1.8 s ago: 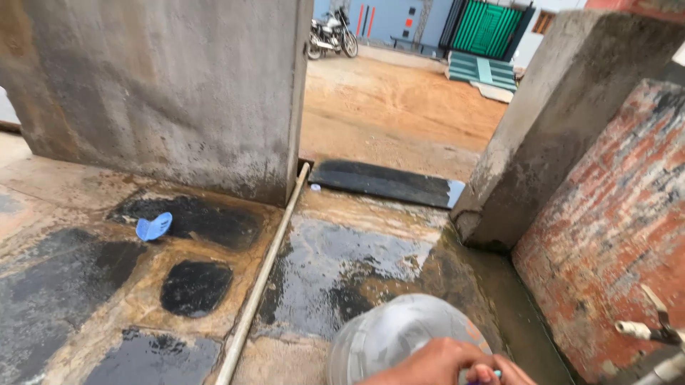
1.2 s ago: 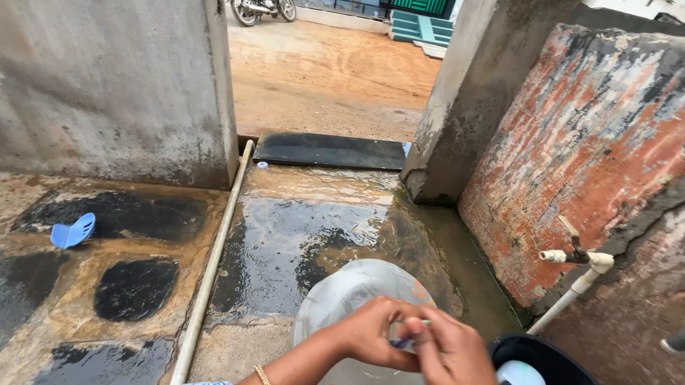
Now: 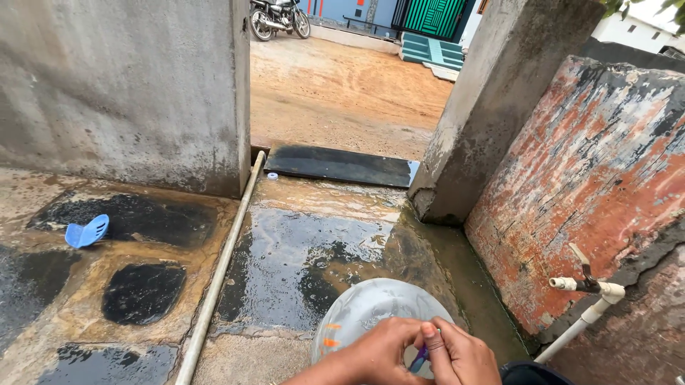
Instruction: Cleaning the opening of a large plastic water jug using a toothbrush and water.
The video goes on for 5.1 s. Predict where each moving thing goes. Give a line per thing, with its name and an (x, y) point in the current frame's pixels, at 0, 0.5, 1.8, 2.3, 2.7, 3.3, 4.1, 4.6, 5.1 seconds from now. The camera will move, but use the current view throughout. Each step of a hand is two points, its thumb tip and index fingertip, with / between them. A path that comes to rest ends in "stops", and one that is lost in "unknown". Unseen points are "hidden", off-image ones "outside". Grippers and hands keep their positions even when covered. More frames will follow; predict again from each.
large translucent plastic water jug: (380, 326) (387, 328) (380, 330) (378, 329) (388, 331) (373, 332) (382, 341) (393, 333) (388, 328)
purple and teal toothbrush: (422, 355) (432, 359) (419, 362) (432, 357) (420, 357) (428, 346) (465, 380) (426, 354) (434, 357)
left hand: (433, 381)/(431, 350) (430, 384)/(433, 347) outside/(423, 355) outside/(429, 352) outside/(429, 355) (415, 382)/(429, 325) outside/(441, 370) (446, 374)/(450, 344) (437, 370)/(432, 344)
right hand: (440, 320)/(436, 336) (459, 337)/(445, 353) (420, 335)/(425, 339) (449, 323)/(444, 338) (430, 334)/(430, 340) (438, 328)/(425, 335) (511, 378)/(483, 376) (426, 339)/(427, 341) (446, 347)/(445, 352)

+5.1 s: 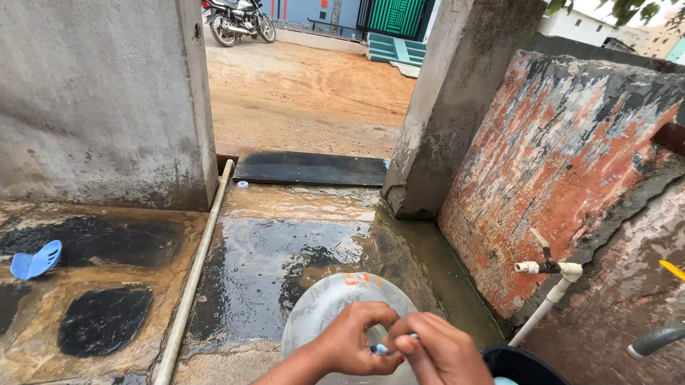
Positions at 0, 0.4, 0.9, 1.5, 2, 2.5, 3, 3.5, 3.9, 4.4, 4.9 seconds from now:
large translucent plastic water jug: (349, 323) (352, 316) (341, 314) (340, 310) (345, 307) (341, 307) (344, 312) (358, 311) (355, 316) (354, 328) (354, 330)
purple and teal toothbrush: (390, 346) (379, 341) (377, 338) (377, 343) (380, 339) (382, 335) (381, 340) (379, 345) (378, 350) (390, 352) (394, 330)
left hand: (396, 360)/(392, 335) (391, 358)/(386, 314) (388, 359)/(397, 299) (390, 351)/(392, 328) (389, 339)/(390, 315) (374, 350)/(394, 302) (380, 352)/(396, 324) (382, 345)/(379, 335) (389, 367)/(388, 342) (386, 369)/(394, 344) (389, 366)/(388, 321)
right hand: (400, 335)/(401, 341) (367, 342)/(378, 342) (369, 339)/(373, 334) (423, 333)/(407, 347) (389, 308)/(385, 331) (396, 304)/(385, 326) (414, 324)/(403, 334) (378, 309)/(373, 333) (385, 306)/(382, 336) (414, 325)/(400, 354) (415, 299)/(395, 313)

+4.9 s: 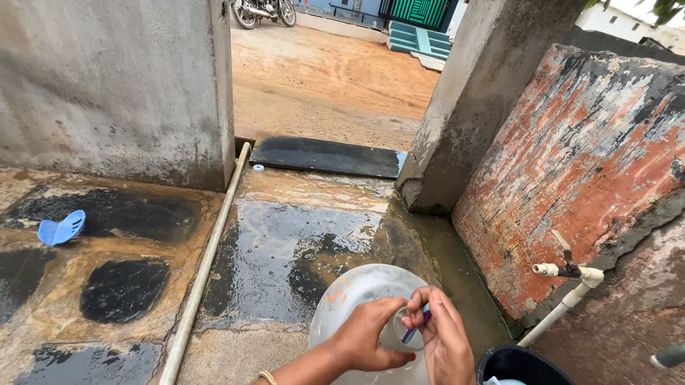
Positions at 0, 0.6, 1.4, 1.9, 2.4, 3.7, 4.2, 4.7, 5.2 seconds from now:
large translucent plastic water jug: (375, 321) (366, 323) (377, 328) (389, 333) (375, 327) (380, 337) (385, 337) (389, 330) (374, 323)
purple and teal toothbrush: (415, 324) (406, 321) (445, 340) (414, 334) (440, 329) (420, 342) (445, 361) (425, 340) (405, 343)
left hand: (409, 359)/(408, 314) (414, 363)/(419, 324) (418, 379)/(428, 338) (420, 375)/(424, 326) outside/(415, 349) outside/(432, 341) outside/(422, 346) (421, 358)/(413, 316) (421, 374)/(426, 337)
right hand: (438, 294)/(417, 307) (415, 309)/(411, 306) (472, 318)/(458, 316) (415, 317)/(415, 325) (476, 305)/(459, 305) (434, 333)/(428, 333) (449, 344)/(444, 346) (432, 321)/(430, 324) (410, 330)/(409, 324)

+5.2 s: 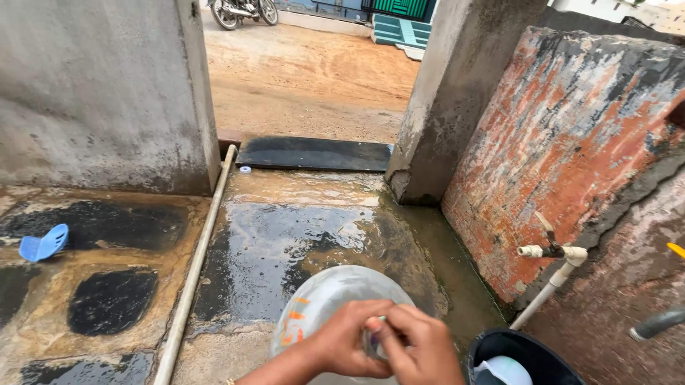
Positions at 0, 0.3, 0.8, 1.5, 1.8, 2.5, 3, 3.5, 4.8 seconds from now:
large translucent plastic water jug: (345, 319) (336, 318) (338, 316) (342, 328) (343, 327) (343, 330) (339, 329) (343, 332) (328, 330)
purple and teal toothbrush: (375, 336) (379, 331) (402, 332) (424, 313) (375, 336) (378, 349) (378, 336) (380, 348) (371, 343)
left hand: (392, 366)/(396, 328) (387, 367)/(396, 330) (382, 359)/(384, 321) (373, 341)/(377, 307) (381, 358)/(380, 322) outside/(395, 358) (388, 384)/(392, 337) outside/(391, 354) outside/(402, 299)
right hand: (379, 323)/(379, 317) (390, 314)/(384, 315) (441, 310)/(429, 314) (472, 325)/(458, 316) (388, 321)/(387, 317) (394, 322)/(390, 321) (381, 316)/(379, 316) (377, 330)/(380, 333) (386, 326)/(375, 327)

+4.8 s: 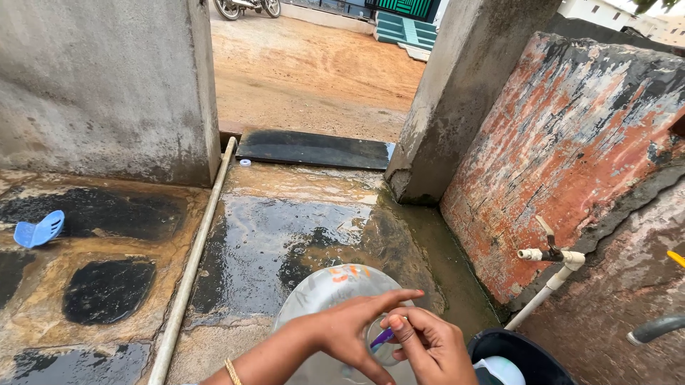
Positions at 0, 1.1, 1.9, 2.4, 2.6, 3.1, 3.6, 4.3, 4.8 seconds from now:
large translucent plastic water jug: (345, 321) (362, 323) (356, 317) (354, 312) (357, 313) (356, 311) (360, 314) (365, 322) (351, 317)
purple and teal toothbrush: (383, 336) (400, 351) (395, 319) (399, 328) (425, 334) (395, 335) (424, 349) (423, 335) (403, 331)
left hand: (389, 383)/(419, 293) outside/(415, 349) (415, 366)/(416, 290) (410, 354)/(406, 325) (408, 361)/(410, 327) (415, 360)/(422, 328) (411, 374)/(417, 336) (407, 359)/(415, 325) (392, 373)/(406, 325)
right hand: (398, 319)/(387, 320) (412, 334)/(404, 331) (407, 301)/(396, 309) (408, 307)/(402, 313) (461, 313)/(442, 320) (404, 311)/(402, 317) (436, 323)/(423, 335) (435, 306)/(426, 320) (409, 310)/(404, 323)

